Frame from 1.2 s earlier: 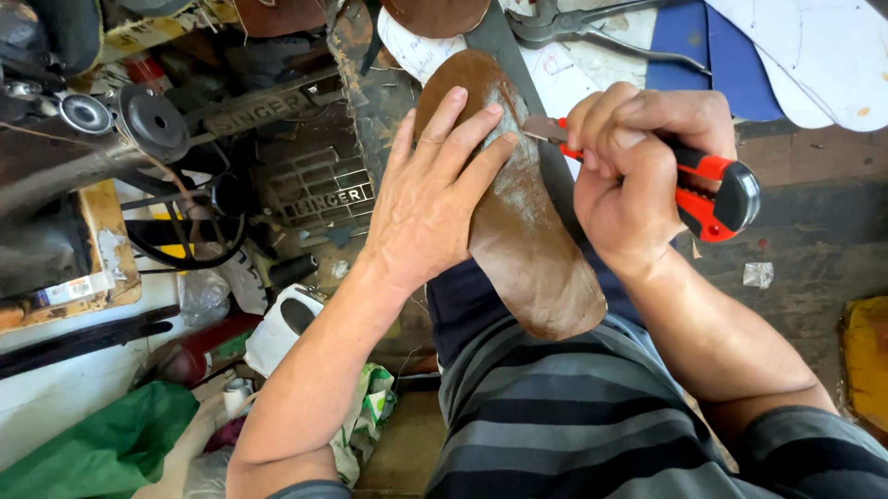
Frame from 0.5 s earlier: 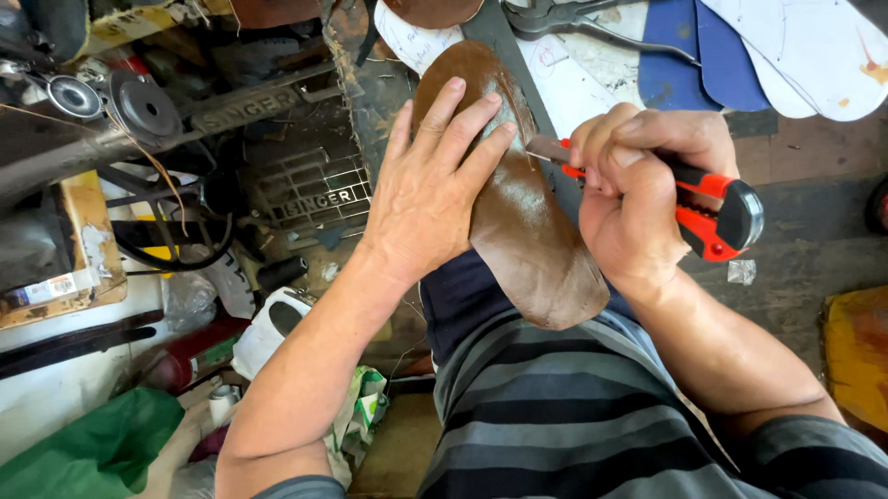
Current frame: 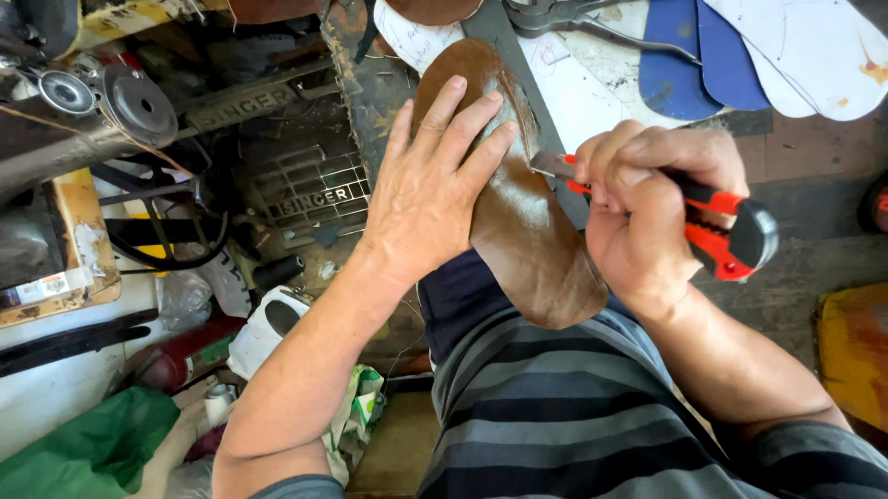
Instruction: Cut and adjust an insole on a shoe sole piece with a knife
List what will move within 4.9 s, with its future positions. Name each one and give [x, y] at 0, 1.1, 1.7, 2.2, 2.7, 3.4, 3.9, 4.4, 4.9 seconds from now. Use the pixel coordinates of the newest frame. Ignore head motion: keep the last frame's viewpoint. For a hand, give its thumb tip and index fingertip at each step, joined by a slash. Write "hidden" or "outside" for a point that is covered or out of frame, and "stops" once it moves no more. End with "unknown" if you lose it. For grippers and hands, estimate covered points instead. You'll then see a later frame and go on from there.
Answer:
red and black utility knife: [673, 205] [670, 40] [660, 54] [658, 81] [678, 152] [689, 143] [560, 95] [560, 93] [643, 93]
left hand: [474, 176]/[508, 130] [474, 158]/[506, 126] [473, 160]/[506, 127] [476, 162]/[509, 128] [479, 168]/[511, 128] [481, 175]/[514, 137] [477, 174]/[496, 167] [426, 190]/[380, 96] [470, 164]/[478, 112]
right hand: [630, 167]/[640, 167] [646, 2]/outside [619, 31]/[629, 21] [620, 60]/[629, 48] [626, 125]/[640, 112] [635, 114]/[639, 113] [532, 126]/[561, 140] [534, 124]/[549, 127] [566, 155]/[575, 142]

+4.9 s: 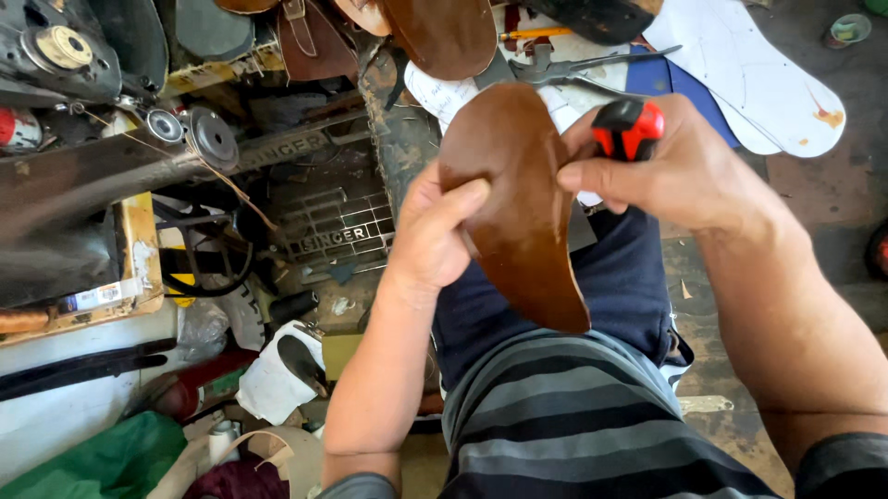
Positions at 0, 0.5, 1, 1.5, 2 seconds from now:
brown leather insole: [516, 205] [509, 203] [503, 248] [450, 229] [474, 178]
red and black utility knife: [624, 132] [597, 152] [592, 144] [538, 89] [544, 91]
left hand: [482, 187]/[489, 147] [476, 192]/[486, 157] [475, 235]/[475, 219] [401, 212]/[401, 202] [440, 171]/[439, 152]
right hand: [562, 180]/[570, 171] [561, 178]/[581, 186] [540, 167]/[571, 136] [499, 104]/[512, 68] [515, 184]/[515, 166]

